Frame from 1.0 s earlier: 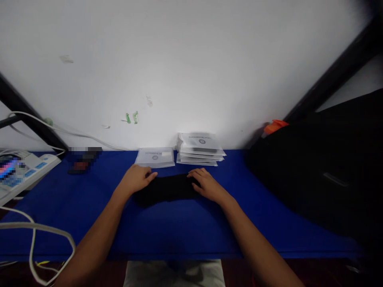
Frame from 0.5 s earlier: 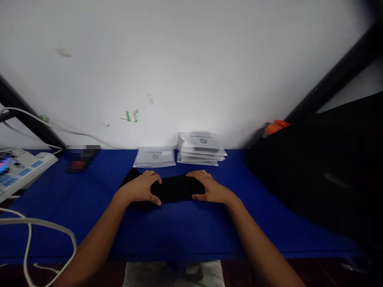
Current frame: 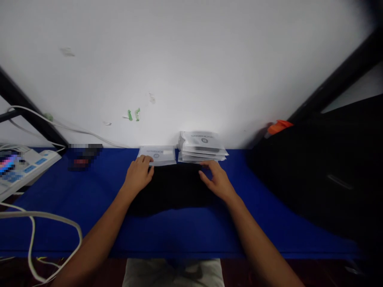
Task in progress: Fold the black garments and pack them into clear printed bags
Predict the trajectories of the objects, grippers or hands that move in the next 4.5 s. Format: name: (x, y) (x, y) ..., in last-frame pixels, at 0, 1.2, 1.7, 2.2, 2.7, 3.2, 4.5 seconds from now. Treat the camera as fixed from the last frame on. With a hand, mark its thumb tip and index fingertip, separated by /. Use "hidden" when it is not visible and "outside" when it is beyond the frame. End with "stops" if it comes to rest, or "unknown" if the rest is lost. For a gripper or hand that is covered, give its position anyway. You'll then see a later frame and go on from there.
black garment: (173, 188) (173, 208) stops
clear printed bag: (202, 140) (200, 140) (181, 155) (167, 178) (160, 174) (154, 177) (176, 173)
left hand: (152, 167)/(154, 163) (163, 197)/(166, 182) (160, 169)/(162, 156) (169, 191)/(179, 179) (173, 179)/(176, 176) (179, 182)/(180, 184) (166, 178)/(165, 181)
right hand: (201, 172)/(199, 166) (208, 157)/(202, 144) (199, 159)/(190, 149) (178, 187)/(173, 183) (189, 179)/(182, 177) (187, 183)/(183, 185) (202, 172)/(204, 175)

